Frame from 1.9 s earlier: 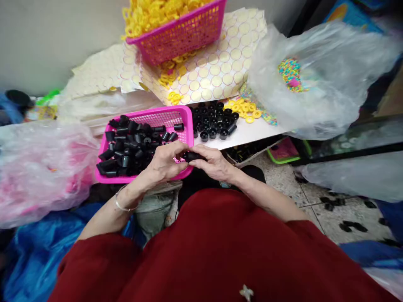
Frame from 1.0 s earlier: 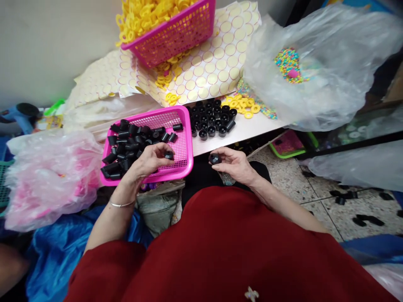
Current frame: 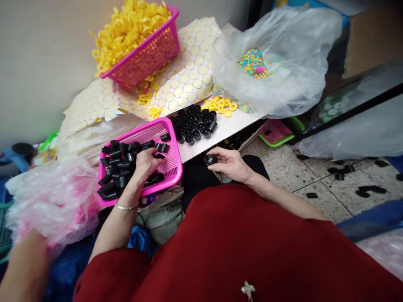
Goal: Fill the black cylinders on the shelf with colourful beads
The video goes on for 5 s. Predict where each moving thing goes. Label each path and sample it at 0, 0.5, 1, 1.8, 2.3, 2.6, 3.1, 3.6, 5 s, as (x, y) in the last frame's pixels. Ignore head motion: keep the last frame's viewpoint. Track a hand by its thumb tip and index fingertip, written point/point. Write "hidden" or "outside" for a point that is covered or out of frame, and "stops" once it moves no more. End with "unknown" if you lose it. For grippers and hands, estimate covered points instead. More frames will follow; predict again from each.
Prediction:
black cylinder: (211, 159) (224, 161) (221, 162) (211, 160) (213, 136) (214, 127) (216, 123) stops
black plastic piece: (157, 156) (196, 162) (200, 163) (200, 161) (147, 152) hidden hidden hidden hidden
black cylinder: hidden hidden hidden hidden hidden hidden (160, 151) (157, 148) (198, 150)
left hand: (163, 160)/(159, 154) (204, 170)/(204, 158) (208, 170)/(212, 162) (212, 166)/(213, 147) (154, 142)/(155, 143) (153, 148)/(153, 149) (162, 158)/(163, 147) (167, 153)/(162, 147) (196, 160)/(191, 148)
right hand: (207, 168)/(206, 158) (216, 169)/(213, 159) (219, 167)/(207, 159) (211, 159)/(203, 154) (216, 125)/(220, 128) (211, 119)/(216, 124) (217, 123)/(223, 117) (195, 149)/(195, 139) (201, 153)/(200, 144)

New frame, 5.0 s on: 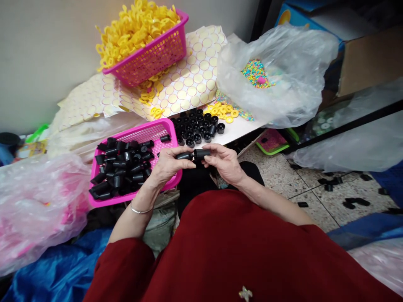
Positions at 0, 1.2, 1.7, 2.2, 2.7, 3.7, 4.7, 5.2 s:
black cylinder: (201, 154) (222, 136) (226, 128) (224, 128) (225, 130) (217, 131) stops
black cylinder: hidden hidden hidden hidden hidden hidden (181, 146) (217, 162)
left hand: (199, 164)/(194, 152) (207, 139)/(203, 139) (212, 131)/(213, 128) (213, 136)/(212, 129) (212, 135)/(211, 133) (146, 141)/(136, 146) (168, 149)/(166, 133) (153, 153)/(157, 148)
right hand: (204, 158)/(203, 148) (218, 140)/(219, 134) (223, 133)/(225, 117) (221, 132)/(224, 118) (218, 137)/(227, 119) (221, 150)/(223, 139) (182, 154)/(181, 142) (215, 167)/(218, 160)

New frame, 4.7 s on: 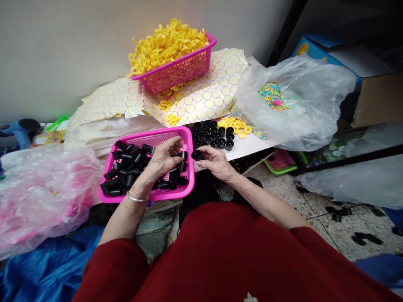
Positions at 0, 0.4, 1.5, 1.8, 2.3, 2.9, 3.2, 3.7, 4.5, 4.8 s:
black cylinder: (196, 155) (227, 174) (223, 172) (227, 169) (236, 173) (240, 154) (236, 145) (234, 141) stops
black plastic piece: hidden hidden (176, 149) (212, 157) (221, 164) hidden hidden hidden hidden hidden
left hand: (182, 156)/(182, 140) (165, 157)/(169, 152) (182, 154)/(181, 149) (212, 154)/(218, 159) (228, 168)/(227, 162) (172, 157)/(170, 156) (151, 164)/(152, 161) (157, 162)/(160, 157) (165, 170)/(162, 169) (169, 169)/(166, 164)
right hand: (196, 163)/(196, 151) (225, 180)/(228, 172) (220, 182)/(221, 169) (220, 179)/(223, 167) (226, 177)/(226, 167) (233, 157)/(235, 148) (232, 149)/(234, 139) (236, 154)/(238, 148) (214, 179)/(214, 167) (213, 181)/(210, 170)

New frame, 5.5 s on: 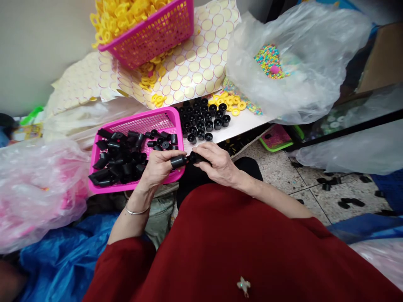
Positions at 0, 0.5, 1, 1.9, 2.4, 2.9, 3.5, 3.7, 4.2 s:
black cylinder: (195, 157) (197, 161) (209, 147) (224, 131) (215, 129) stops
black cylinder: hidden hidden hidden hidden (169, 149) (184, 146) (178, 151) (181, 148) (189, 147)
black plastic piece: hidden hidden hidden hidden hidden (158, 147) (170, 150) (173, 148) (176, 149)
left hand: (186, 161)/(186, 153) (190, 161)/(194, 156) (203, 155)/(201, 145) (149, 149)/(154, 146) (173, 153)/(175, 146) (163, 150)/(159, 149) (168, 146)/(168, 143) (173, 147)/(170, 141) (180, 153)/(181, 146)
right hand: (197, 160)/(188, 151) (199, 162)/(187, 155) (199, 162)/(193, 157) (217, 132)/(221, 126) (170, 149)/(166, 144) (184, 152)/(183, 141) (181, 156)/(174, 148) (185, 154)/(180, 146) (190, 153)/(186, 143)

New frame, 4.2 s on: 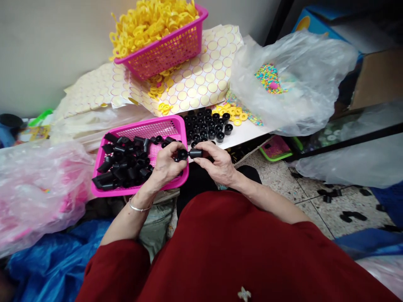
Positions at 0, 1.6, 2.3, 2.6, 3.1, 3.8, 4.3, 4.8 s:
black cylinder: (196, 153) (229, 135) (226, 134) hidden hidden hidden hidden hidden
black cylinder: hidden hidden hidden (191, 150) (212, 163) (204, 166) (203, 165) (228, 161)
black plastic piece: hidden hidden hidden hidden hidden (166, 163) (170, 165) (205, 155)
right hand: (196, 159)/(193, 150) (227, 139)/(224, 129) (175, 167)/(173, 168) (201, 153)/(197, 144) (216, 168)/(214, 159) (210, 170)/(210, 161) (209, 170)/(207, 160) (220, 169)/(221, 154)

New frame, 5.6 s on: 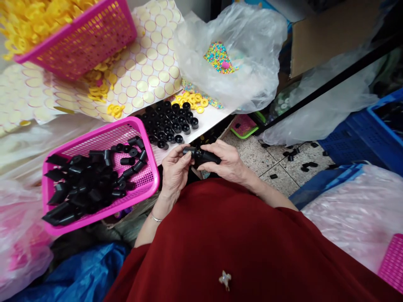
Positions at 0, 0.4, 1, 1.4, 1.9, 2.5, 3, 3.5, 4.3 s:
black cylinder: (208, 157) (205, 158) (201, 128) (191, 127) stops
black cylinder: hidden hidden hidden (109, 171) (141, 164) (153, 164) (173, 162) (174, 163) (176, 152)
black plastic piece: hidden hidden hidden hidden hidden hidden hidden (105, 153) (157, 152)
left hand: (192, 153)/(188, 146) (200, 155)/(197, 147) (120, 162)/(123, 157) (112, 175)/(113, 168) (136, 163)/(144, 163) (140, 154)/(146, 162) (118, 159)/(107, 159) (117, 157)/(108, 147) (159, 152)/(155, 146)
right hand: (197, 169)/(196, 150) (196, 165)/(194, 154) (196, 132)/(199, 125) (194, 130)/(197, 120) (152, 166)/(143, 153) (151, 175)/(146, 164) (173, 169)/(168, 162) (174, 172)/(170, 160) (175, 160)/(172, 149)

